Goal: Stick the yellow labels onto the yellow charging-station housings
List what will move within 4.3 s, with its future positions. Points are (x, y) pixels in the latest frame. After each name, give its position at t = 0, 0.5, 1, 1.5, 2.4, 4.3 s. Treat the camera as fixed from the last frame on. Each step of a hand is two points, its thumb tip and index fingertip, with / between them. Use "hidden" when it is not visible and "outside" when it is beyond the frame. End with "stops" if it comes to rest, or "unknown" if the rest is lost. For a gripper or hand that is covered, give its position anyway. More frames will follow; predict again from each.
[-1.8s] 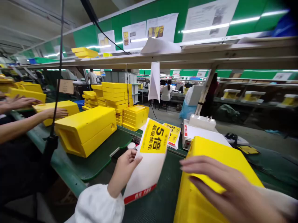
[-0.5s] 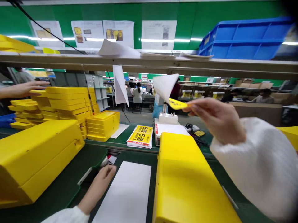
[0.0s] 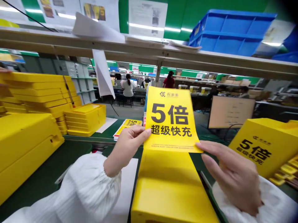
yellow charging-station housing: (170, 186) (170, 186) (170, 186) (170, 186) (170, 186) (170, 159)
yellow printed label: (170, 120) (171, 129) (171, 143) (170, 145) (170, 144) (170, 154)
left hand: (153, 132)/(154, 137) (157, 141)/(150, 139) (157, 153)/(147, 154) stops
right hand: (201, 155)/(196, 149) (188, 146)/(191, 152) (187, 160)/(197, 169) (187, 161)/(197, 168) (186, 160)/(196, 167) (157, 130)/(156, 123)

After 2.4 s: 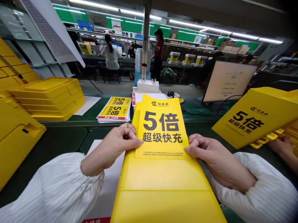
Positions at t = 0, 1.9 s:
yellow charging-station housing: (165, 180) (161, 142)
yellow printed label: (162, 128) (162, 135)
right hand: (183, 147)/(195, 153) (145, 108)/(144, 100)

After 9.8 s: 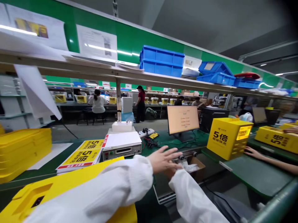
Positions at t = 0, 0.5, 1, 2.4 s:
yellow charging-station housing: (70, 192) (70, 192) (70, 192) outside
black power cable: (179, 164) (163, 166) (96, 192) hidden
left hand: (170, 166)/(181, 168) (160, 159)/(154, 158) (110, 168)/(99, 170) (20, 205)/(42, 200)
right hand: (157, 153)/(154, 157) (166, 182)/(164, 182) (146, 161)/(143, 160) (45, 207)/(49, 204)

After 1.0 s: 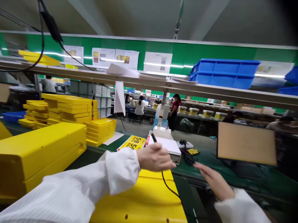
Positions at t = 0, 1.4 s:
yellow charging-station housing: (140, 198) (119, 186)
left hand: (174, 163)/(165, 161) (108, 161)/(115, 164)
right hand: (196, 173)/(191, 171) (118, 169)/(120, 169)

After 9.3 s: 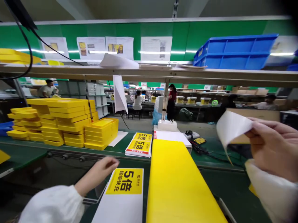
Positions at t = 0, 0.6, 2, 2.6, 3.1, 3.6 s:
yellow printed label: (231, 129) (179, 119) (177, 157) stops
left hand: (122, 166)/(121, 165) (168, 136)/(167, 135) (165, 167)/(155, 169) (165, 168)/(155, 172) stops
right hand: (246, 123)/(240, 125) (206, 143)/(206, 138) (196, 174)/(209, 183) (197, 177)/(208, 186) stops

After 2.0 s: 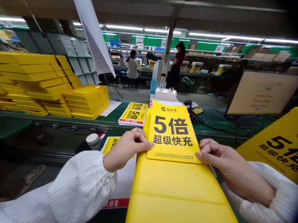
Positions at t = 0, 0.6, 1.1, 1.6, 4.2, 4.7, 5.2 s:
yellow charging-station housing: (172, 183) (172, 183) (172, 183) (172, 183) (198, 160) (185, 160) (176, 160)
label sheet with red strip: (119, 173) (119, 173) (119, 173) (119, 173) (119, 173) (113, 179) (104, 182)
left hand: (156, 144)/(143, 146) (156, 146)/(143, 150) (155, 146)/(142, 151) (155, 146)/(142, 151) (154, 152)/(158, 149) (131, 159)/(129, 150) (99, 156)/(100, 145)
right hand: (195, 152)/(208, 161) (196, 156)/(207, 164) (195, 155)/(207, 165) (194, 155)/(206, 165) (255, 174)/(234, 150) (218, 158)/(210, 144) unknown

